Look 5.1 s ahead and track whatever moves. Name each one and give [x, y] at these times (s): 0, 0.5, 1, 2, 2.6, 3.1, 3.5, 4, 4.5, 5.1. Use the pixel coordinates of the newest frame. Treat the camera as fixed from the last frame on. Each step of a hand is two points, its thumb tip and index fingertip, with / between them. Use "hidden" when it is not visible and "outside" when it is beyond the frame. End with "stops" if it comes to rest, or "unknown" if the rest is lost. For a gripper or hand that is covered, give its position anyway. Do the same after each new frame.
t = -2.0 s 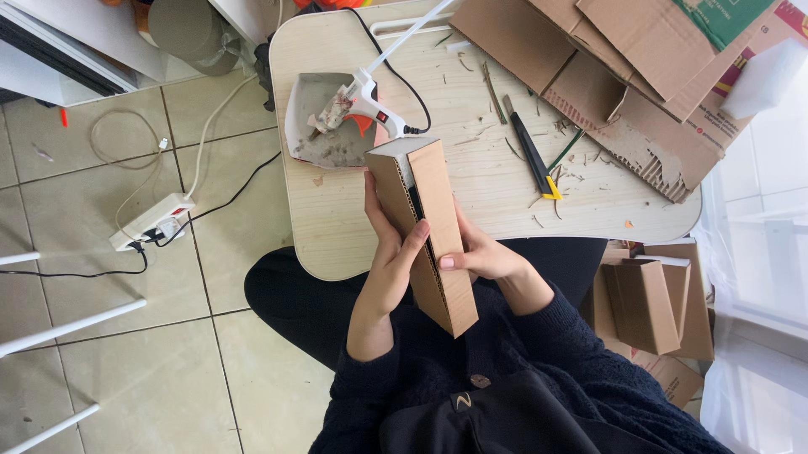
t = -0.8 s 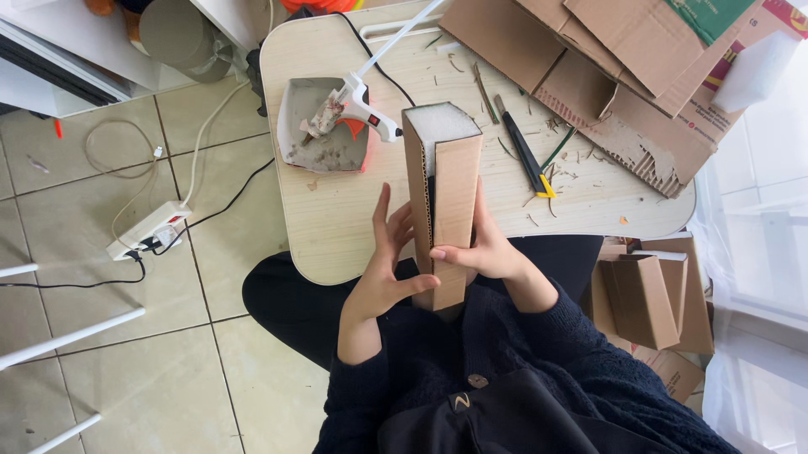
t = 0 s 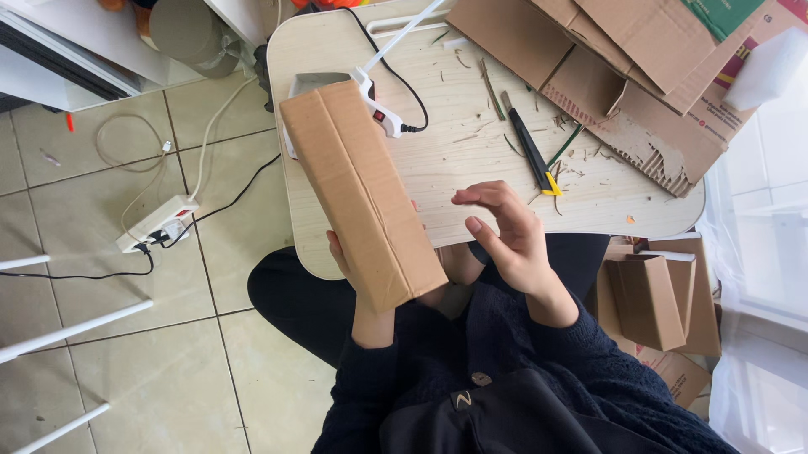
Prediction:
foam-filled cardboard box: [362, 193] [353, 202] [368, 209] [374, 226] [377, 168] [374, 259] [378, 276] [351, 266] [341, 267] [335, 271]
white hot glue gun: [367, 101] [367, 101] [367, 101] [367, 101] [367, 101] [367, 101] [367, 101] [345, 95] [361, 76] [368, 93]
red and gray Pocky box tray: [308, 86] [308, 86] [308, 86] [308, 86] [308, 86] [308, 86] [308, 86] [308, 86] [310, 95] [308, 117]
left hand: [330, 218]/[366, 194] [394, 259]/[357, 215] [419, 240]/[333, 200] [417, 245]/[376, 216] [406, 222]/[339, 207] [380, 294]/[322, 218] [361, 280]/[339, 222] [348, 267]/[313, 223] [310, 271]/[278, 235] [290, 271]/[263, 243]
right hand: [469, 220]/[464, 197] [458, 297]/[446, 231] [436, 260]/[443, 197] [393, 252]/[404, 171] [396, 271]/[418, 165] [403, 279]/[386, 215] [434, 135]/[450, 88] [358, 131]/[378, 99] [376, 116]/[395, 92] [380, 125]/[399, 101]

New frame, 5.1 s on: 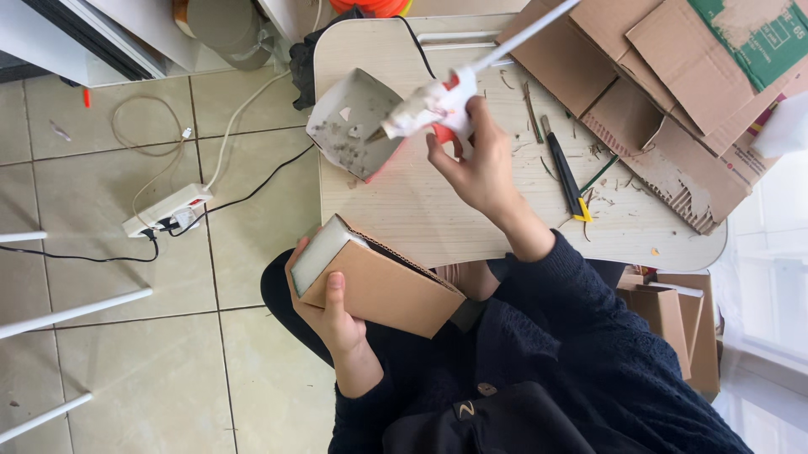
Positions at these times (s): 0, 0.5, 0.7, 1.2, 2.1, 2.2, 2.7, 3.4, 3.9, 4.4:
foam-filled cardboard box: [375, 279] [388, 269] [390, 268] [387, 276] [372, 279] [369, 276] [370, 277] [377, 272] stops
white hot glue gun: [436, 107] [444, 206] [442, 210] [436, 232] [541, 226] [509, 248] [461, 253] [452, 252] [456, 253] [456, 257]
left hand: [334, 275]/[304, 243] [339, 270]/[303, 241] [342, 271]/[307, 242] [344, 281]/[302, 254] [330, 307]/[287, 265] [331, 302]/[284, 264] [344, 298]/[292, 261] [350, 291]/[299, 254] stops
right hand: [434, 138]/[456, 118] [448, 209]/[470, 192] [445, 211]/[466, 192] [440, 226]/[464, 206] [558, 222]/[563, 239] [477, 277]/[497, 241] [460, 246]/[486, 225] [463, 235]/[481, 226] stops

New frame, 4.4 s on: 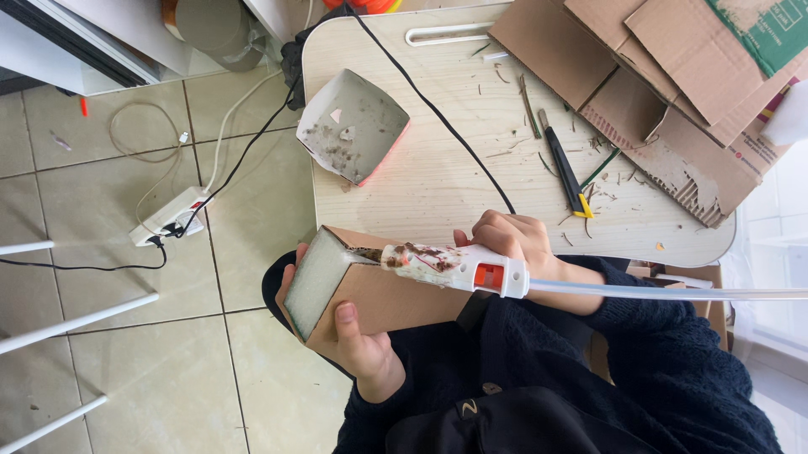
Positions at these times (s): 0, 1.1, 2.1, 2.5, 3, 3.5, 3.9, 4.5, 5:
foam-filled cardboard box: [372, 285] [371, 283] [390, 300] [420, 298] [426, 302] [423, 312] [426, 339] [430, 368] [423, 316]
white hot glue gun: [451, 266] [479, 241] [385, 108] stops
left hand: [345, 305]/[293, 271] [315, 310]/[274, 269] [353, 309]/[344, 239] [418, 324]/[389, 249] [437, 328]/[404, 256] [435, 349]/[407, 271] [442, 385]/[412, 296] [446, 416]/[417, 319] [433, 353]/[408, 278]
right hand: [458, 237]/[479, 235] [488, 224]/[505, 222] [415, 221]/[380, 204] [458, 273]/[393, 235] [474, 307]/[405, 241] [483, 318]/[414, 259] [493, 353]/[419, 284] [504, 389]/[427, 315] [472, 333]/[414, 267]

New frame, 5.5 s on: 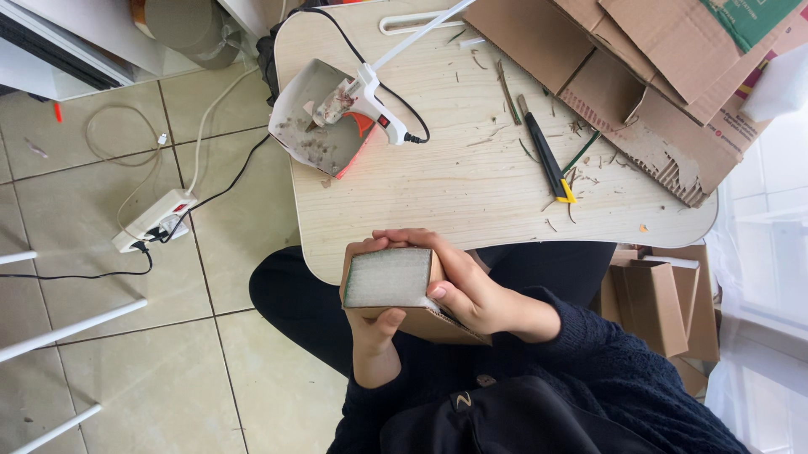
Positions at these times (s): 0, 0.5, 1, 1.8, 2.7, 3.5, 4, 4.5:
foam-filled cardboard box: [407, 290] [415, 279] [416, 275] [444, 239] [463, 195] [462, 202] stops
left hand: [406, 315]/[382, 247] [401, 260]/[380, 209] [405, 262]/[375, 210] [407, 271]/[345, 208] [394, 241]/[387, 224] [407, 242]/[365, 205] [412, 243]/[361, 165] [418, 239]/[361, 168]
right hand: [435, 293]/[391, 232] [418, 229]/[432, 229] [414, 233]/[424, 234] [416, 268]/[399, 253] [405, 230]/[392, 226] [409, 233]/[394, 226] stops

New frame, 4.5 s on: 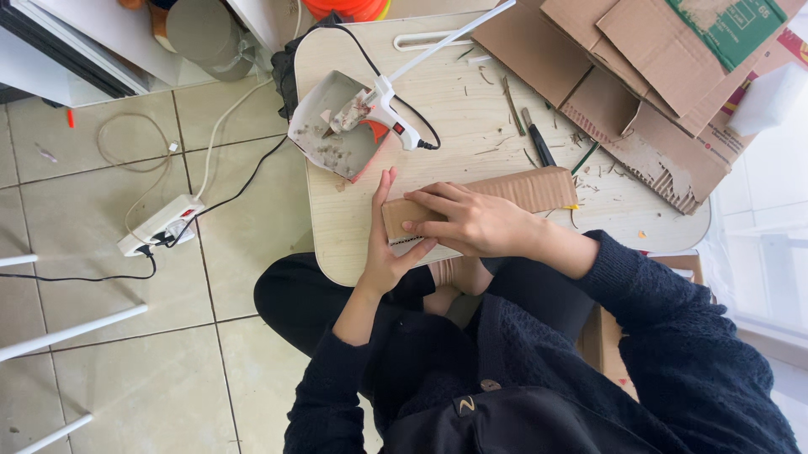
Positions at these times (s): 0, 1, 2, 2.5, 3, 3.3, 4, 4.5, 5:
foam-filled cardboard box: [477, 204] [478, 205] [471, 203] [460, 207] [417, 216] [414, 220] [370, 256] [373, 264] [382, 264]
white hot glue gun: [375, 110] [375, 110] [375, 110] [375, 110] [375, 110] [375, 110] [372, 106] [367, 105] [388, 89]
red and gray Pocky box tray: [340, 126] [340, 126] [340, 126] [340, 126] [340, 126] [340, 126] [340, 126] [340, 126] [354, 103]
left hand: [433, 239]/[379, 172] [418, 242]/[412, 214] [420, 239]/[414, 218] [408, 251]/[396, 231] [391, 260]/[367, 250] [364, 260]/[339, 246] [313, 281]/[295, 272] [312, 276]/[303, 259] [324, 264]/[319, 240]
right hand: [426, 235]/[415, 231] [431, 235]/[415, 228] [455, 227]/[460, 182] [542, 197]/[568, 147] [468, 212]/[463, 162] [468, 206]/[454, 148] [378, 136]/[410, 114] [369, 135]/[400, 73] [396, 119]/[421, 108]

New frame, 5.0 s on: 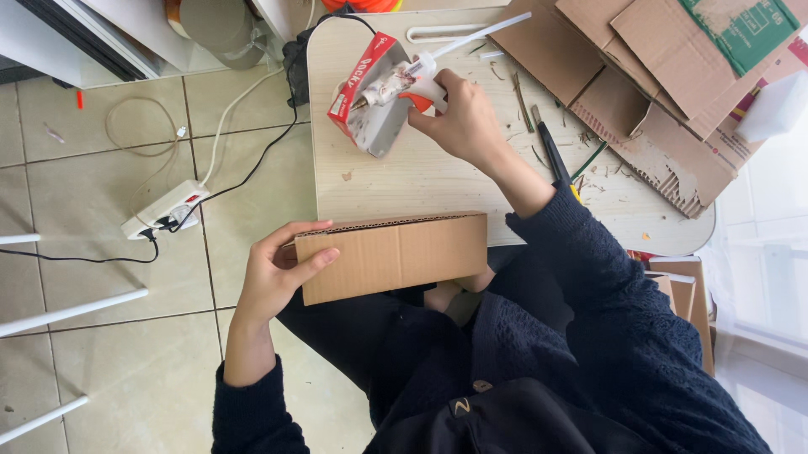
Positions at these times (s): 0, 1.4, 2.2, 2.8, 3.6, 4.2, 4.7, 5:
white hot glue gun: [407, 83] [458, 165] [469, 210] [466, 213] [471, 220] [475, 222] [479, 223] [481, 225]
red and gray Pocky box tray: [371, 96] [355, 91] stops
left hand: [335, 253]/[330, 229] [341, 262]/[339, 221] [331, 241]/[335, 206] stops
right hand: [412, 114]/[437, 104] [447, 222]/[473, 188] [472, 214]/[485, 194] [475, 210]/[485, 196] [483, 209]/[491, 205] [485, 215]/[493, 207] [485, 215]/[496, 207] [487, 222]/[498, 209]

